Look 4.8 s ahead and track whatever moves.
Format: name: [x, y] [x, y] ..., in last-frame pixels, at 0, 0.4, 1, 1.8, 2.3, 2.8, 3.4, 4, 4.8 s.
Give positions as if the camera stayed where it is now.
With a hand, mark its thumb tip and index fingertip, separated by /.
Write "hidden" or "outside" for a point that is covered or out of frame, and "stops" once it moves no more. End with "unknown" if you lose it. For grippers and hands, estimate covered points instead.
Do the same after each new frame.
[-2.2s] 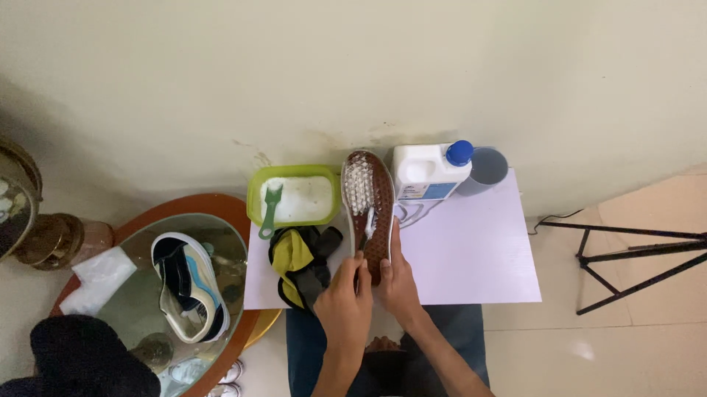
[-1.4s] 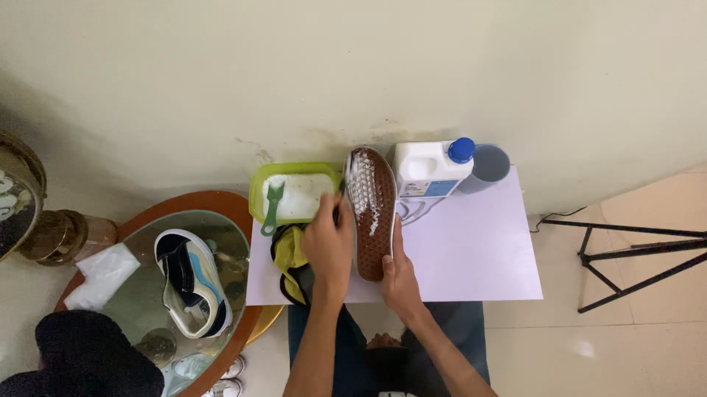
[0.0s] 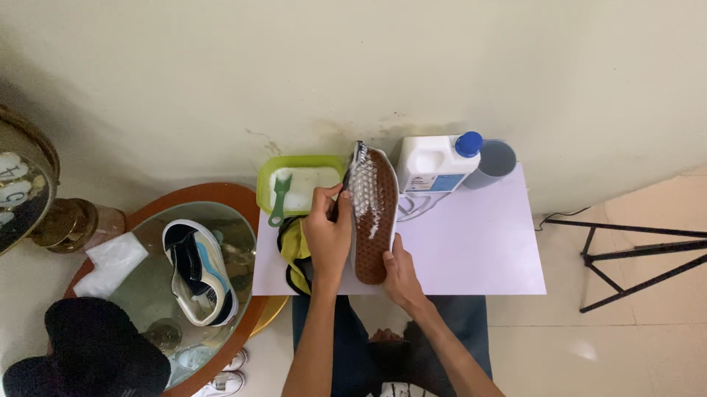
black-handled toothbrush: [346, 180] [344, 192] [339, 191] [340, 186] [342, 184] [341, 186] [343, 215] [345, 235] [346, 180]
left hand: [339, 195]/[343, 193] [338, 210]/[343, 202] [338, 206]/[339, 204] [339, 202]/[338, 199] [340, 200]/[340, 199] [338, 200]/[340, 201] [340, 233]/[340, 230] [346, 256]/[344, 257] [345, 193]/[346, 194]
right hand: [390, 251]/[379, 240] [398, 248]/[387, 232] [399, 247]/[384, 238] [399, 248]/[383, 239] [398, 245]/[405, 212] [383, 258]/[401, 218] [355, 279]/[402, 216] [360, 269]/[386, 226] [360, 269]/[385, 224]

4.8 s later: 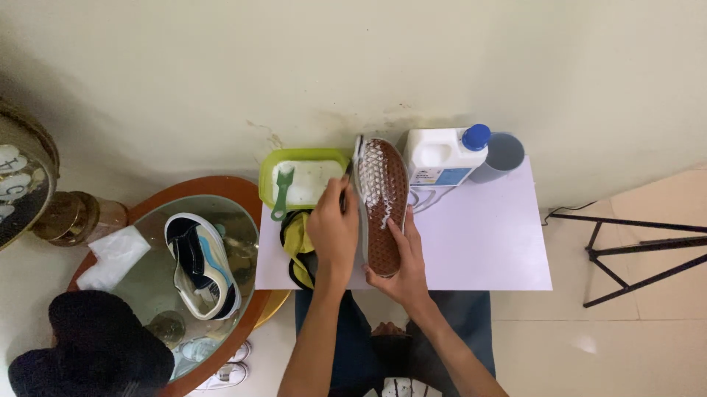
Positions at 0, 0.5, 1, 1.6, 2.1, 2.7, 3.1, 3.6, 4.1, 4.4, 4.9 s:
black-handled toothbrush: [349, 173] [347, 208] [349, 222] [349, 214] [356, 210] [367, 223] [379, 176] [376, 164] [310, 197] [315, 197] [377, 196]
left hand: [348, 187]/[350, 188] [345, 223]/[345, 223] [345, 238]/[348, 239] [346, 230]/[348, 232] [355, 228]/[354, 227] [368, 245]/[365, 237] [377, 195]/[377, 201] [376, 178]/[376, 185] [308, 212]/[309, 204] [313, 208]/[315, 202] [375, 210]/[377, 201]

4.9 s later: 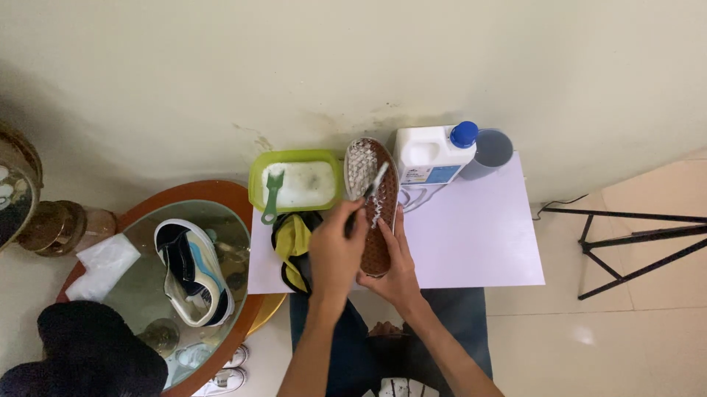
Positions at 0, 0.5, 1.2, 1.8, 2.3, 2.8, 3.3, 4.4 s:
black-handled toothbrush: [366, 197] [366, 209] [348, 167] [360, 178] [359, 184] [356, 182] [364, 195] [377, 198]
left hand: [364, 212]/[365, 202] [367, 224]/[366, 228] [347, 180]/[349, 185] [359, 194]/[359, 195] [359, 197]/[358, 197] [355, 194]/[354, 198] [364, 209]/[364, 215] [376, 215]/[377, 217]

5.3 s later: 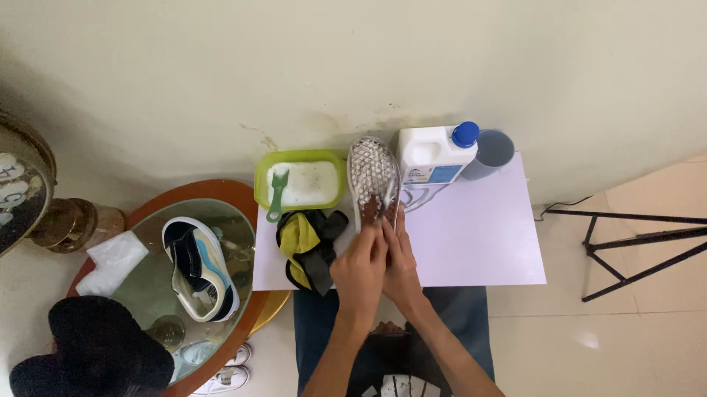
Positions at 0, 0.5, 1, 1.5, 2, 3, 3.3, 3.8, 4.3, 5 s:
black-handled toothbrush: [379, 216] [359, 170] [361, 197] [357, 194] [349, 160] [363, 196] [359, 200] [356, 169] [365, 203] [347, 175]
left hand: [380, 232]/[381, 240] [357, 183]/[359, 187] [363, 213]/[361, 218] [356, 204]/[357, 214] [347, 171]/[349, 177] [357, 207]/[351, 208] [354, 209]/[353, 206] [350, 182]/[349, 185] [359, 207]/[353, 209] [344, 184]/[341, 187]
right hand: [364, 252]/[383, 219] [352, 264]/[381, 217] [349, 266]/[380, 218] [351, 266]/[381, 216] [356, 262]/[378, 218] stops

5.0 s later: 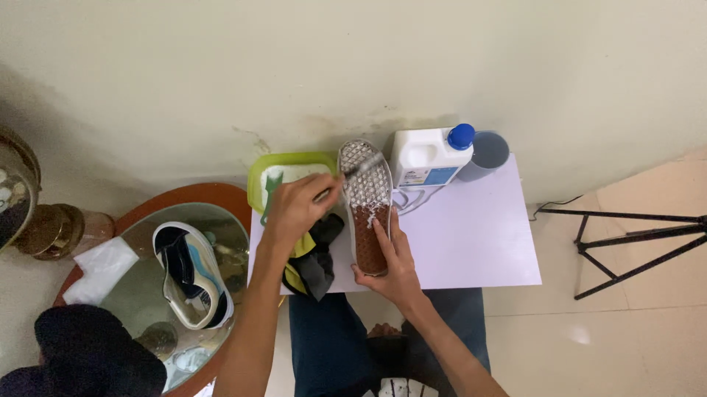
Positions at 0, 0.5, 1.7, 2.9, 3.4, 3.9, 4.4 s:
black-handled toothbrush: [344, 179] [356, 194] [359, 193] [350, 171] [339, 160] [342, 160] [350, 172]
left hand: [341, 188]/[338, 191] [353, 203]/[346, 206] [351, 198]/[352, 195] [352, 181]/[349, 178] [336, 175]/[335, 173] [340, 171]/[336, 172] [343, 181]/[340, 186]

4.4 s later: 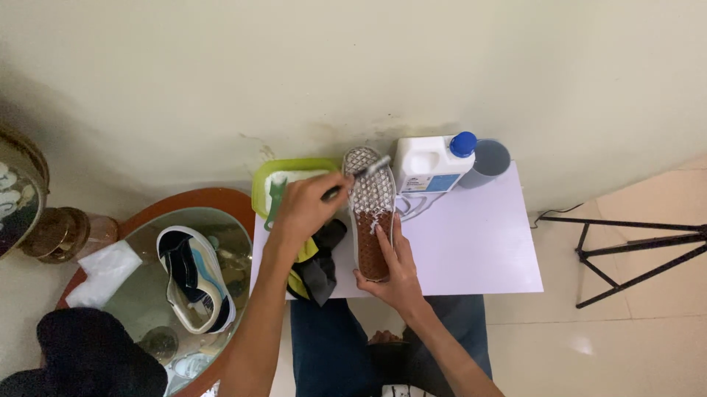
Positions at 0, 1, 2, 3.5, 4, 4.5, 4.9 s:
black-handled toothbrush: [355, 178] [351, 188] [373, 250] [376, 214] [344, 267] [314, 204] [318, 205]
left hand: [347, 186]/[344, 191] [350, 201]/[350, 204] [376, 272]/[379, 276] [377, 229]/[381, 230] [347, 277]/[353, 281] [306, 214]/[308, 209] [318, 224]/[316, 216]
right hand: [356, 268]/[378, 226] [357, 267]/[379, 227] [372, 259]/[380, 236] [363, 268]/[395, 252] stops

